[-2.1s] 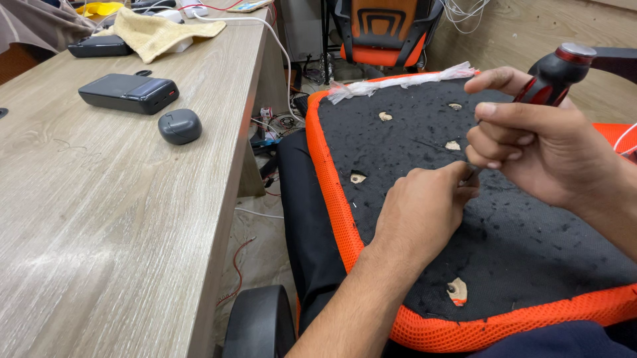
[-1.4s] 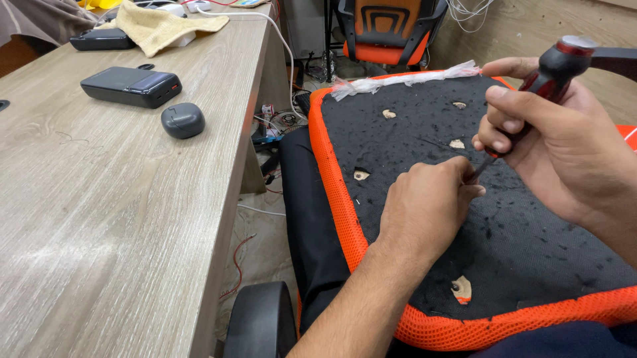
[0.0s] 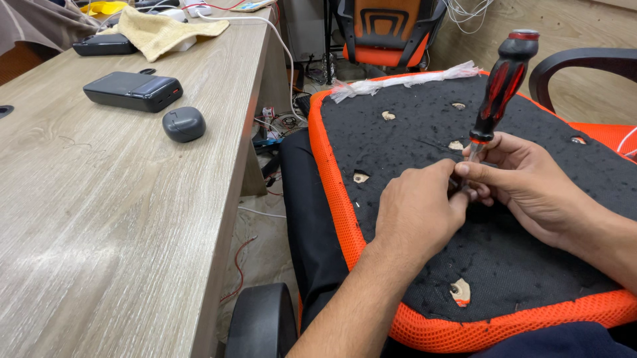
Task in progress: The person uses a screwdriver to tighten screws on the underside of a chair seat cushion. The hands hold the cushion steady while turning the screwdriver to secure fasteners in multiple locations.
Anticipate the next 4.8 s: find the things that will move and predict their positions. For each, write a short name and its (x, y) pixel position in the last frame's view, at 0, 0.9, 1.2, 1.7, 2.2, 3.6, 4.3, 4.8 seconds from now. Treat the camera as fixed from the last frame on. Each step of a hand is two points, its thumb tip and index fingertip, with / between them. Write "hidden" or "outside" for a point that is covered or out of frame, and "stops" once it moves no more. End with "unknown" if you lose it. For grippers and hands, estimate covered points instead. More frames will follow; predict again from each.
red and black screwdriver: (493, 107) (505, 119) (500, 110) (502, 108) (507, 109) (501, 109) (505, 110) (509, 111)
left hand: (466, 188)/(454, 185) (461, 198)/(459, 190) (463, 198)/(455, 192) (462, 201)/(456, 191) (465, 196)/(462, 190) (462, 199)/(464, 188) (465, 200)/(461, 192) (469, 198)/(462, 190)
right hand: (467, 167)/(467, 158) (475, 182)/(469, 168) (474, 172)/(465, 166) (474, 167)/(465, 165) (473, 178)/(467, 166) (475, 169)/(465, 164) (482, 164)/(471, 159) (509, 140)/(483, 148)

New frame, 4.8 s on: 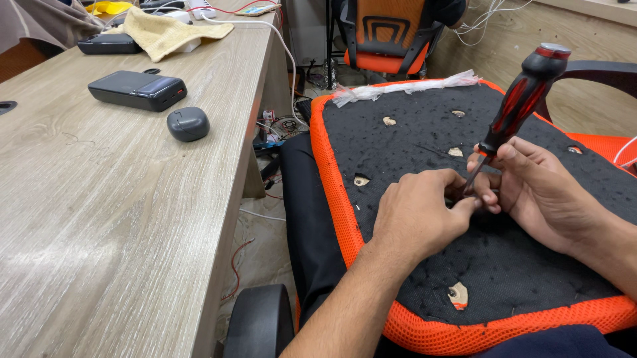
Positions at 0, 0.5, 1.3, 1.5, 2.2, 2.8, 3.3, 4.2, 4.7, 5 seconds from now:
red and black screwdriver: (508, 119) (514, 119) (507, 115) (508, 115) (519, 120) (525, 121) (512, 118) (533, 119) (525, 116) (523, 116)
right hand: (507, 148)/(482, 155) (515, 143)/(479, 149) (511, 137)/(481, 147) (513, 141)/(478, 145) (522, 148)/(486, 143) (525, 151)/(491, 141) (520, 137)/(493, 144) (527, 135)/(492, 141) (527, 140)/(496, 140) (523, 139)/(494, 140)

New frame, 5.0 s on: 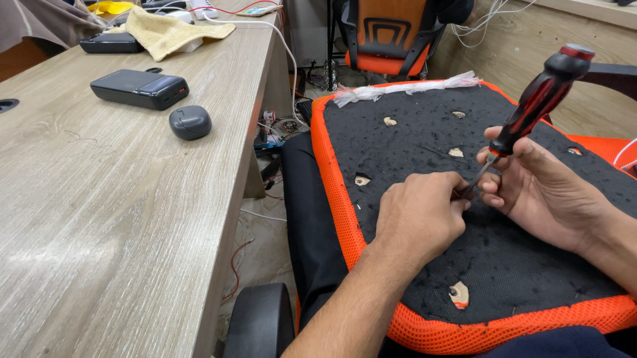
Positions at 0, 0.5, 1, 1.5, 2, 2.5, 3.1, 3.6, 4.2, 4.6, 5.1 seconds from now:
red and black screwdriver: (524, 117) (522, 118) (519, 118) (509, 118) (507, 115) (508, 114) (511, 114) (511, 113) (516, 112) (514, 113) (521, 116)
left hand: (466, 205)/(465, 197) (469, 202)/(467, 196) (469, 204)/(460, 198) (468, 202)/(459, 199) (467, 203)/(460, 192) (465, 202)/(461, 192) (463, 204)/(462, 195) (455, 204)/(461, 193) (460, 207)/(462, 196) (452, 211)/(459, 199) (461, 208)/(462, 198)

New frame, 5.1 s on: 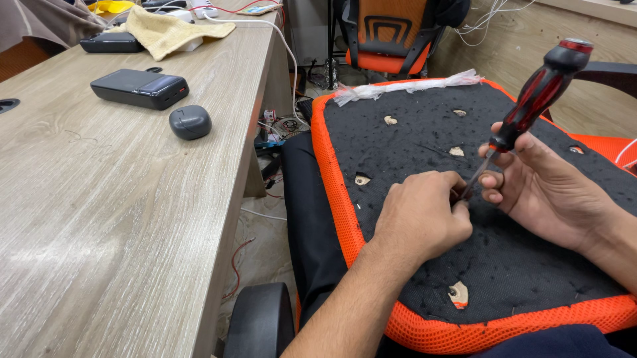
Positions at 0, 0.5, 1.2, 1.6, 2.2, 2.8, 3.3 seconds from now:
left hand: (461, 207)/(463, 197) (463, 207)/(462, 198) (464, 200)/(473, 187) (463, 202)/(472, 180) (465, 201)/(470, 187) (465, 197)/(472, 180) (464, 201)/(474, 182)

